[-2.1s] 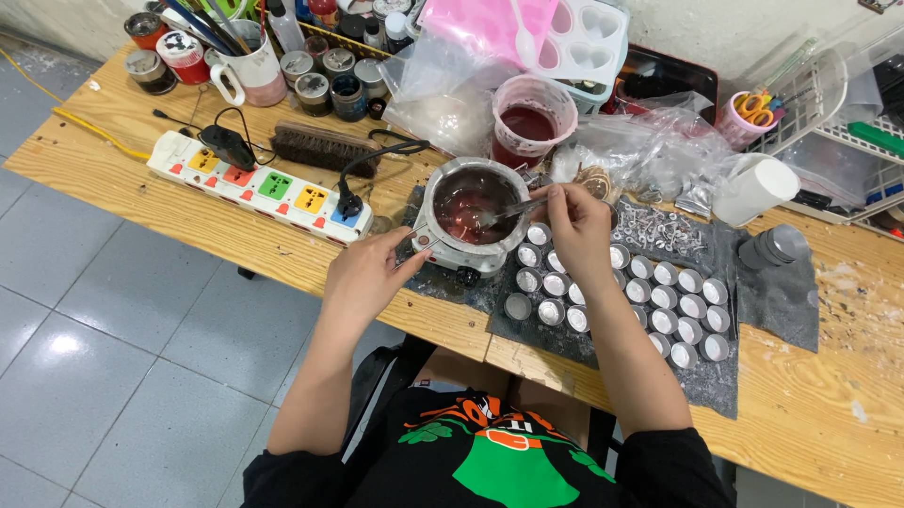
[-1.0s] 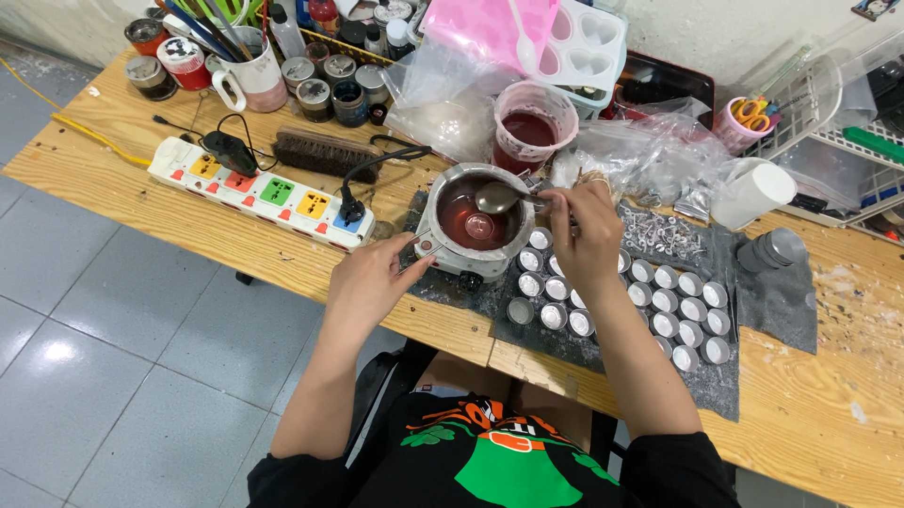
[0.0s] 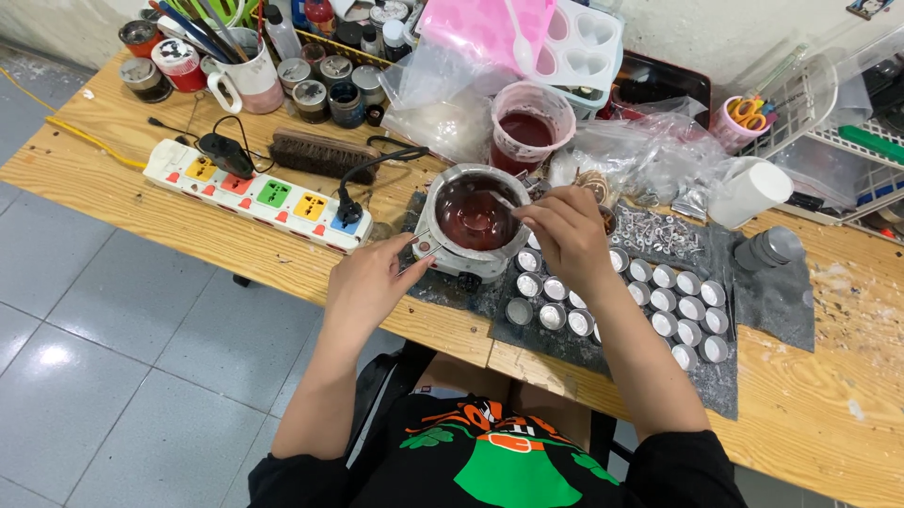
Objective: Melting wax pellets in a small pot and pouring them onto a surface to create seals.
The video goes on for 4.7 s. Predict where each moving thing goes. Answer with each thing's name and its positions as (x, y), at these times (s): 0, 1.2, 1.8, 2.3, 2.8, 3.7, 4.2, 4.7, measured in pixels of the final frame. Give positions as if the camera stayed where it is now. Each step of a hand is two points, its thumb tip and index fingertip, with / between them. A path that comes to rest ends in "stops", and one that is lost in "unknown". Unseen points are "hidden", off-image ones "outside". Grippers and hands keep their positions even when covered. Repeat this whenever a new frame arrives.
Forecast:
metal tweezers: hidden hidden hidden (722, 213) (650, 207) (516, 195) (512, 192) hidden
small aluminium tealight cup: hidden hidden hidden hidden hidden (495, 203) (502, 201) (478, 215)
right hand: (520, 219)/(520, 211) (753, 283)/(760, 282) (733, 303)/(745, 309) (722, 231)/(728, 218) (507, 231)/(495, 218) (549, 205)/(541, 202) (546, 206)/(549, 197) (518, 216)/(520, 216)

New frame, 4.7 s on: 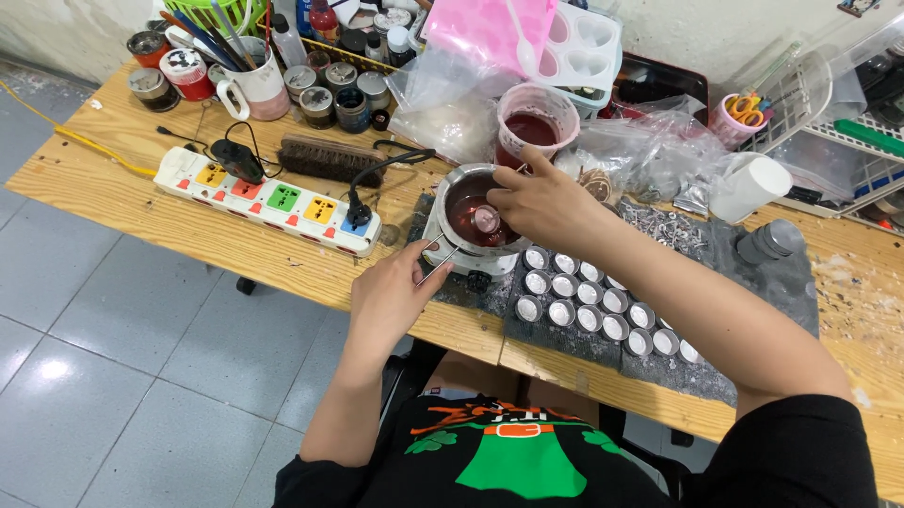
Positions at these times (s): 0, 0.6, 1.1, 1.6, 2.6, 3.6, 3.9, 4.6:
metal tweezers: hidden hidden hidden hidden (504, 208) (563, 227) (563, 228) (572, 239)
small aluminium tealight cup: (486, 219) (481, 224) (471, 219) (490, 211) (480, 205) (520, 208) stops
left hand: (451, 269)/(431, 246) (451, 268)/(433, 248) (452, 269)/(434, 249) (452, 268)/(433, 249) (453, 269)/(434, 250) (456, 268)/(435, 249) (457, 274)/(434, 253) (506, 318)/(496, 271)
right hand: (524, 219)/(526, 219) (525, 208)/(512, 202) (518, 214)/(509, 209) (531, 202)/(505, 194) (538, 211)/(526, 206) (582, 237)/(575, 236) (570, 236)/(563, 233) (571, 236)/(565, 235)

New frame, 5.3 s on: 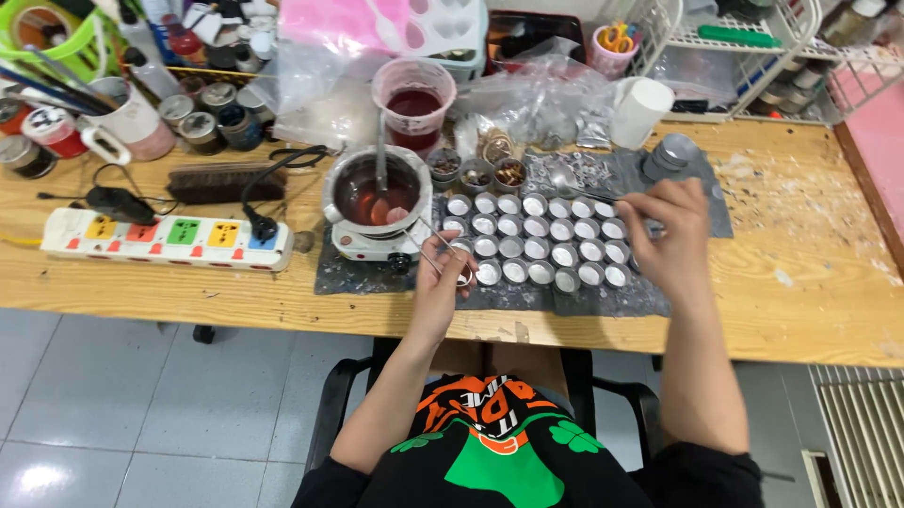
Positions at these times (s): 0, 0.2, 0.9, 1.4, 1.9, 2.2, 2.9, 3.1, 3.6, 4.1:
metal spoon: (381, 158) (381, 158) (381, 158) (381, 158) (381, 158) (381, 158) (364, 172) (374, 157) (381, 161) (375, 166)
metal tweezers: (600, 199) (664, 250) (686, 252) (670, 197) (658, 195) (647, 194) (621, 190) stops
small aluminium tealight cup: (561, 183) (641, 237) (643, 277) stops
left hand: (461, 252)/(457, 236) (465, 250)/(460, 234) (467, 250)/(467, 237) (464, 246)/(467, 235) (433, 250)/(453, 250) (370, 274)/(378, 254) (277, 236)/(301, 239) (275, 230)/(296, 236) stops
right hand: (621, 207)/(624, 203) (678, 256)/(683, 257) (688, 261)/(696, 257) (663, 197)/(673, 199) (632, 171)/(639, 174) (467, 156)/(468, 133) (414, 181)/(407, 177) (418, 176)/(412, 169) (423, 177)/(418, 170) (415, 183)/(409, 175)

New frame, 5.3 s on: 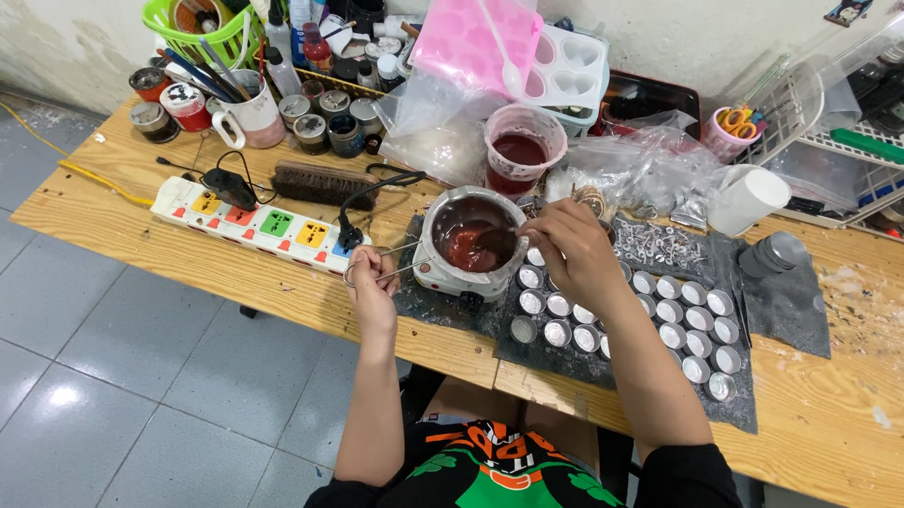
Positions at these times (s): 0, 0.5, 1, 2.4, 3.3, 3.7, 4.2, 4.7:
metal spoon: (506, 236) (507, 221) (494, 226) (509, 211) (494, 235) (504, 224) (495, 220) (494, 225)

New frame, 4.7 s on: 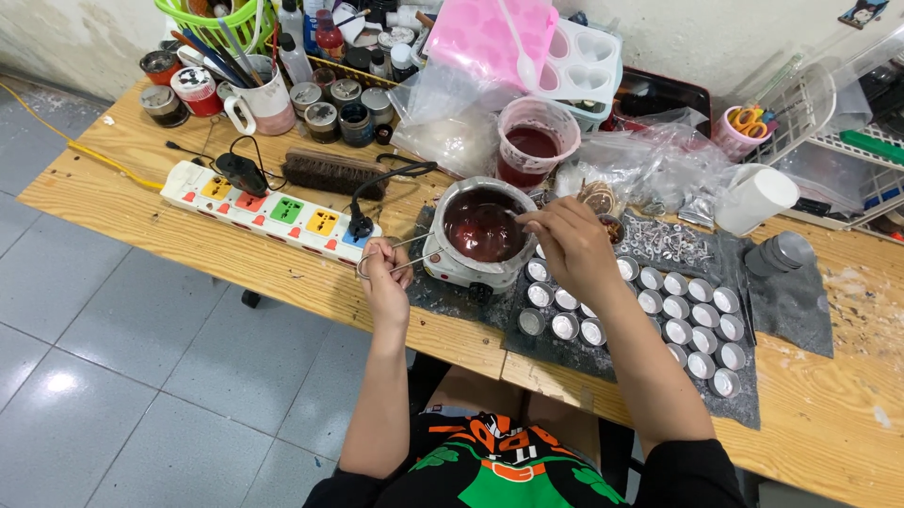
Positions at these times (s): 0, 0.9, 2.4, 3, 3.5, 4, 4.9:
metal spoon: (510, 216) (495, 211) (517, 226) (523, 204) (527, 237) (517, 211) (511, 219)
right hand: (531, 224)/(524, 219) (525, 219)/(514, 212) (542, 236)/(534, 220) (569, 217)/(551, 202) (552, 226)/(547, 226) (557, 220)/(546, 214) (534, 245)/(531, 236)

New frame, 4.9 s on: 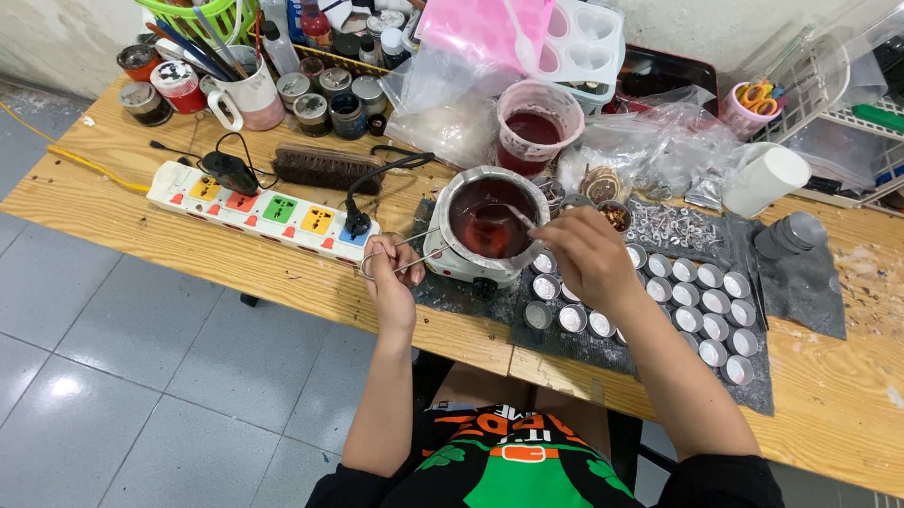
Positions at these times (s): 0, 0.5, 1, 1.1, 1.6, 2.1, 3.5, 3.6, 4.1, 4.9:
metal spoon: (516, 214) (520, 216) (529, 228) (532, 229) (515, 217) (532, 234) (532, 241) (535, 239) (546, 239) (551, 249)
right hand: (540, 241)/(537, 232) (553, 243)/(545, 235) (553, 223)/(548, 221) (555, 219)/(546, 220) (566, 198)/(550, 203) (564, 239)/(558, 238) (590, 227)/(569, 231) (594, 232)/(574, 233) (610, 244)/(594, 245) (613, 275)/(599, 272)

